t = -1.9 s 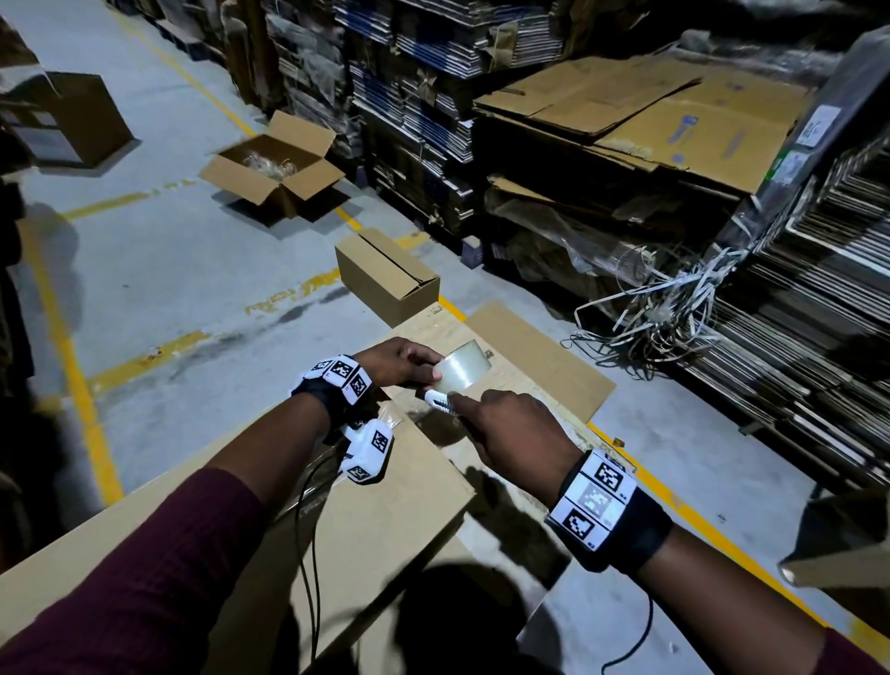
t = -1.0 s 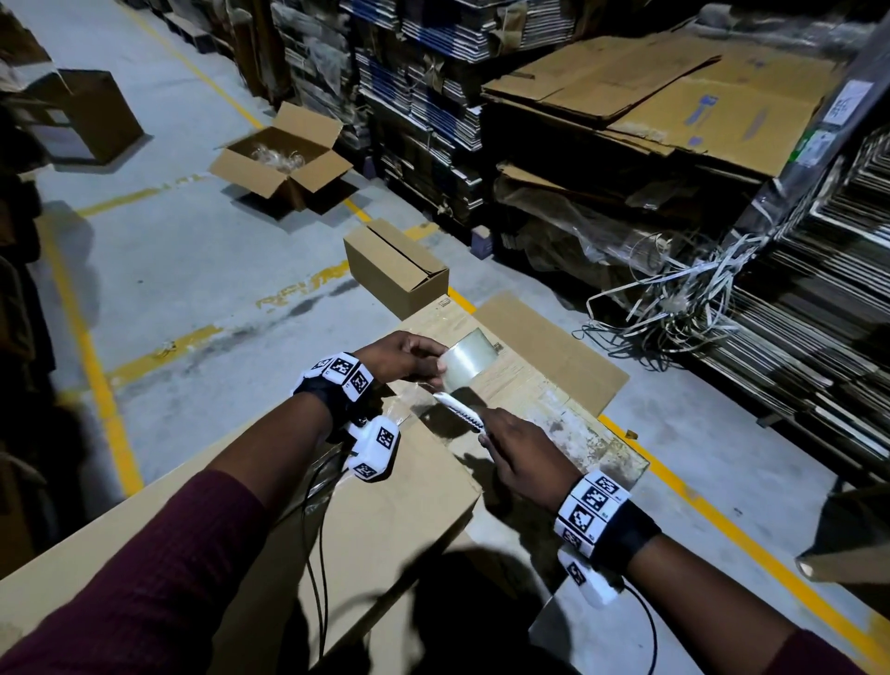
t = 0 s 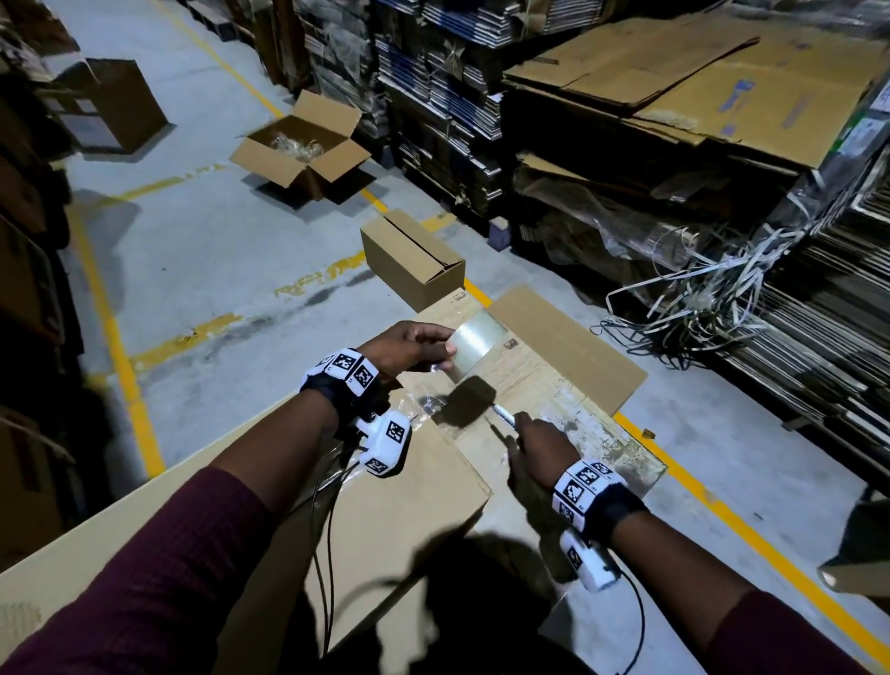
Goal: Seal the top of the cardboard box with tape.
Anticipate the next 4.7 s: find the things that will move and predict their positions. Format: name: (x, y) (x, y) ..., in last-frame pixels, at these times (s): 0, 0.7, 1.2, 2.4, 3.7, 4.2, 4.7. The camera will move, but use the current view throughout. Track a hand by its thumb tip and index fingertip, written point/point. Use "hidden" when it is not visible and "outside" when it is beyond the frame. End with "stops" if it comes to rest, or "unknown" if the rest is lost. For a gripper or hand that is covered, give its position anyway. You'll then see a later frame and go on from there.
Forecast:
clear tape roll: (474, 342) (413, 325) (418, 333) (473, 393) (428, 409) (423, 398) (425, 401)
white utility knife: (508, 418) hidden hidden (525, 436) stops
left hand: (454, 352)/(462, 345) (394, 342)/(403, 331) (400, 354)/(406, 338) (419, 395)/(432, 372) (351, 328)/(352, 327) (340, 355)/(360, 355) (371, 344)/(340, 364)
right hand: (517, 442)/(516, 426) (414, 400)/(426, 404) (431, 411)/(431, 422) (477, 444)/(486, 408) (412, 380)/(422, 405) (407, 353)/(422, 386) (402, 353)/(415, 395)

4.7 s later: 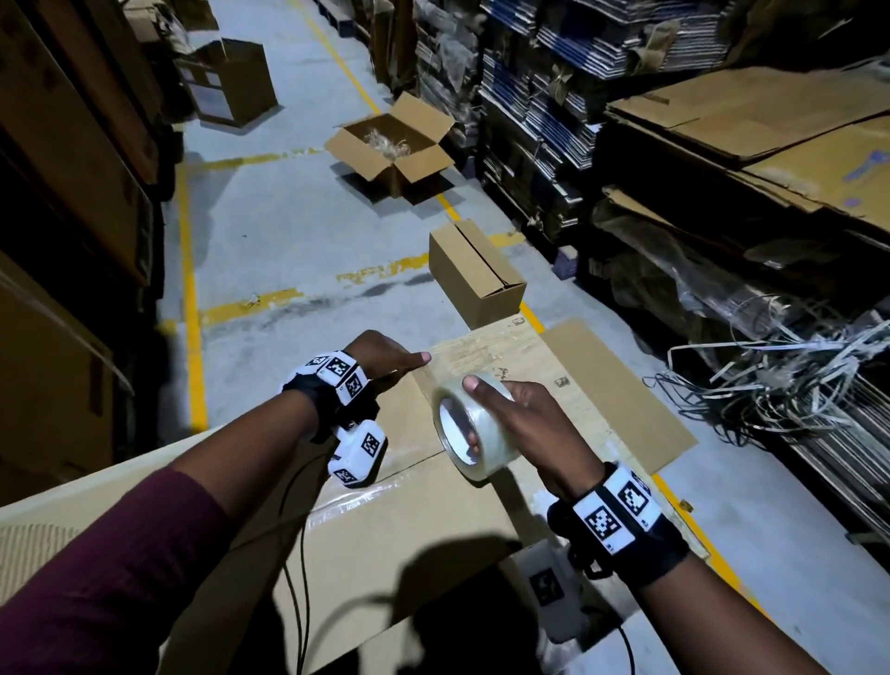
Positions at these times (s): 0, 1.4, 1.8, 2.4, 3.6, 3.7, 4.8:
clear tape roll: (474, 429) (528, 616) (519, 617) (511, 615) (511, 615) (511, 615) (530, 615)
left hand: (429, 356)/(396, 370) (427, 354)/(402, 386) (450, 411)/(413, 387) (423, 369)/(412, 379) (415, 361)/(435, 376) (413, 360)/(431, 369) (542, 621)/(508, 645)
right hand: (466, 378)/(468, 422) (512, 554)/(572, 594) (506, 573)/(539, 571) (462, 482)/(464, 460) (443, 465)/(470, 412) (455, 489)/(478, 436) (486, 521)/(461, 461)

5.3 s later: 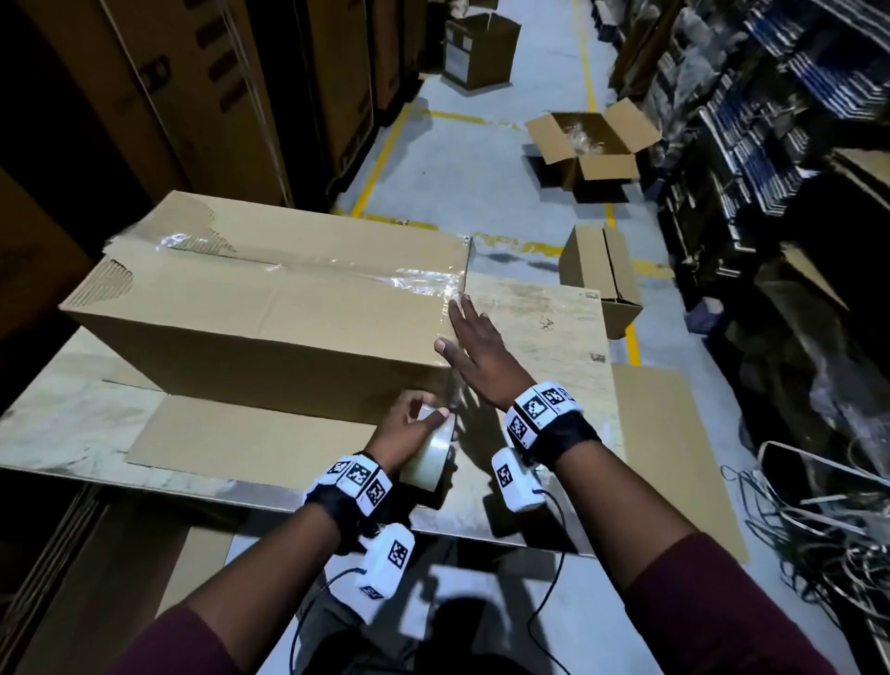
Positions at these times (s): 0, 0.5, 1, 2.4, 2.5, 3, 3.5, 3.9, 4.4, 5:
clear tape roll: (430, 448) (437, 457) (435, 459) (433, 472) (431, 473) (429, 474) (469, 491) (521, 478) (512, 488) (509, 481)
white utility knife: hidden (542, 412) (518, 355) (506, 405) (518, 398) (472, 402) (557, 417) stops
left hand: (447, 410)/(437, 403) (445, 424)/(452, 418) (448, 402)/(447, 424) (459, 411)/(453, 426) (454, 413)/(452, 428) (448, 417)/(450, 431) (484, 451)/(492, 449) (536, 472)/(542, 448) (535, 445)/(516, 456) (510, 443)/(510, 443)
right hand: (440, 341)/(452, 302) (528, 440)/(551, 433) (533, 384)/(527, 364) (529, 401)/(524, 400) (550, 405)/(545, 403) (495, 417)/(480, 403) (568, 446)/(568, 433) (536, 420)/(534, 427) (526, 411)/(526, 414) (512, 426)/(533, 428)

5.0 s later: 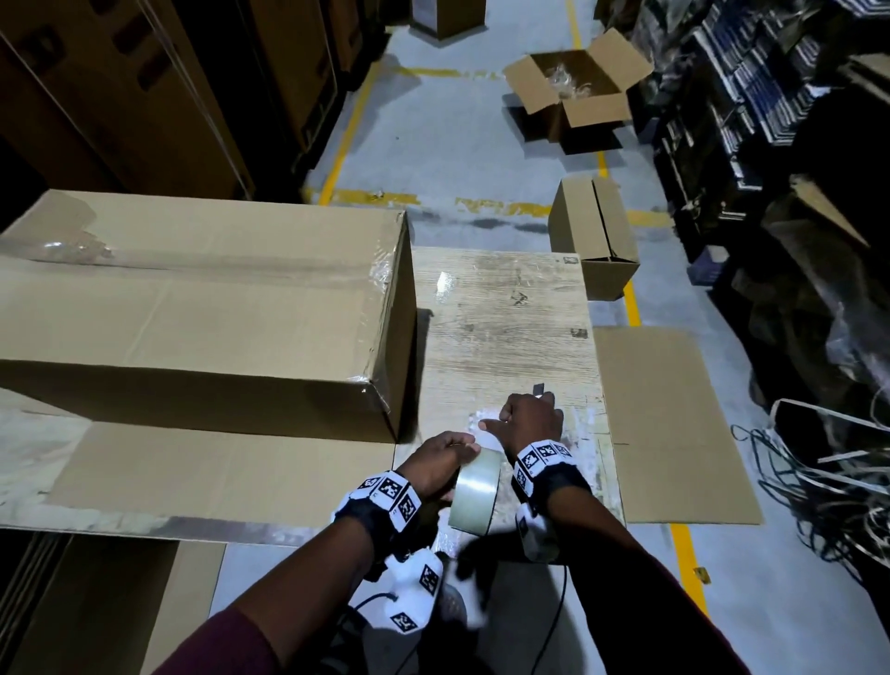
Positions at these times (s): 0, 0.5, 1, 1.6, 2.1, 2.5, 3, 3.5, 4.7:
long cardboard box: (202, 306) (202, 306) (202, 306) (202, 306) (174, 310) (149, 285) (228, 243) (242, 258) (212, 311)
left hand: (474, 448)/(475, 447) (379, 359)/(382, 370) (350, 369)/(351, 343) (373, 405)/(356, 344) (366, 385)/(347, 343) (290, 385)/(286, 354) (59, 329)/(75, 314) (106, 295)/(79, 215) (113, 276)/(150, 229)
right hand: (482, 423)/(505, 424) (405, 341)/(402, 335) (370, 393)/(376, 385) (398, 363)/(390, 359) (358, 244)/(375, 244) (333, 228)/(363, 201) (236, 323)/(268, 331) (219, 351)/(206, 291) (299, 228)/(347, 194)

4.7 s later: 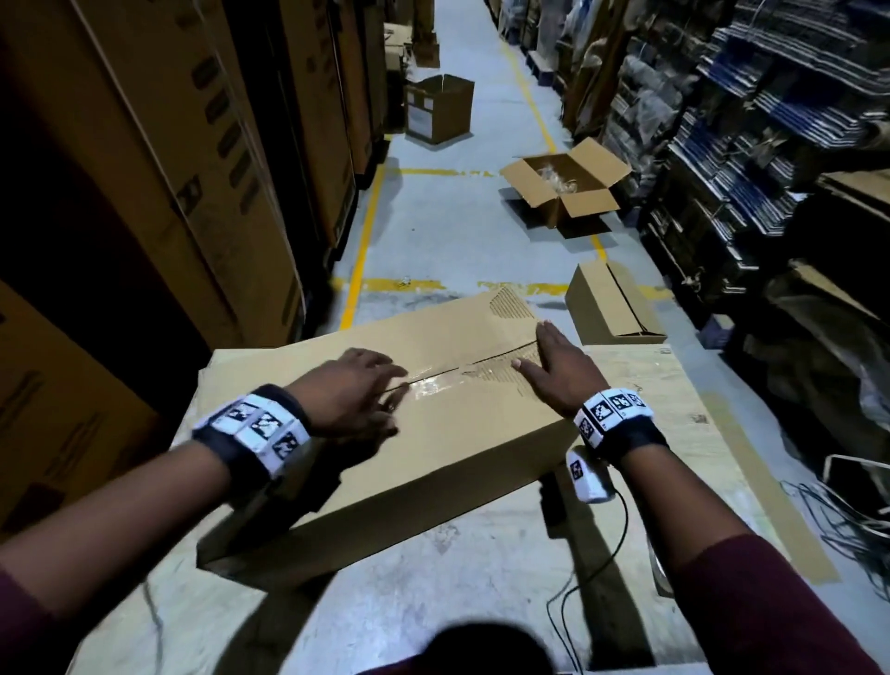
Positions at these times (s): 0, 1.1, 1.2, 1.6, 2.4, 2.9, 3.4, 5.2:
clear tape roll: (680, 575) (680, 575) (675, 564) (688, 536) (752, 475) (647, 420) (559, 372) (623, 526)
long cardboard box: (396, 431) (363, 451) stops
left hand: (394, 421)/(402, 372) (683, 564)/(697, 526) (681, 560)/(685, 533) (666, 497)/(689, 552) (701, 409)/(700, 414) (594, 319)/(596, 325) (504, 299)/(495, 303) (512, 308)/(507, 296)
right hand: (516, 359)/(541, 324) (669, 515)/(700, 519) (670, 529)/(713, 550) (696, 553)/(711, 542) (774, 521)/(778, 483) (650, 435)/(658, 420) (556, 316)/(587, 349) (619, 459)/(646, 508)

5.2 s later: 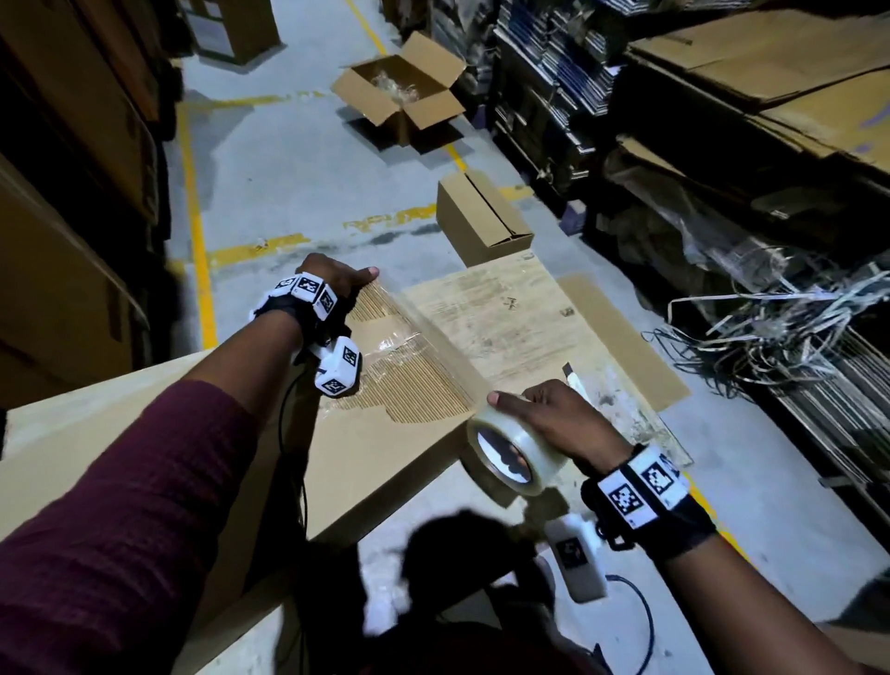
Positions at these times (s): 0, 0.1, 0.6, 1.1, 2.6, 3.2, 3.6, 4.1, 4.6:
clear tape roll: (513, 448) (509, 452) (498, 464) hidden (501, 475) (501, 475) (491, 468) (503, 480) (516, 510)
white utility knife: (576, 384) (576, 384) (576, 384) (576, 384) (576, 384) (578, 386) (580, 388) (557, 375) (569, 419)
left hand: (359, 261)/(351, 247) (372, 266)/(353, 280) (368, 266)/(353, 286) (393, 304)/(351, 283) (378, 293)/(398, 292) (510, 426)/(492, 466) (506, 443)/(465, 456) (515, 453)/(512, 437) (528, 456)/(532, 467)
right hand: (492, 395)/(524, 434) (488, 404)/(517, 441) (477, 421)/(511, 441) (410, 384)/(423, 337) (419, 418)/(418, 355) (528, 368)/(533, 377) (584, 413)/(606, 399) (583, 400)/(571, 390) (596, 413)/(573, 406)

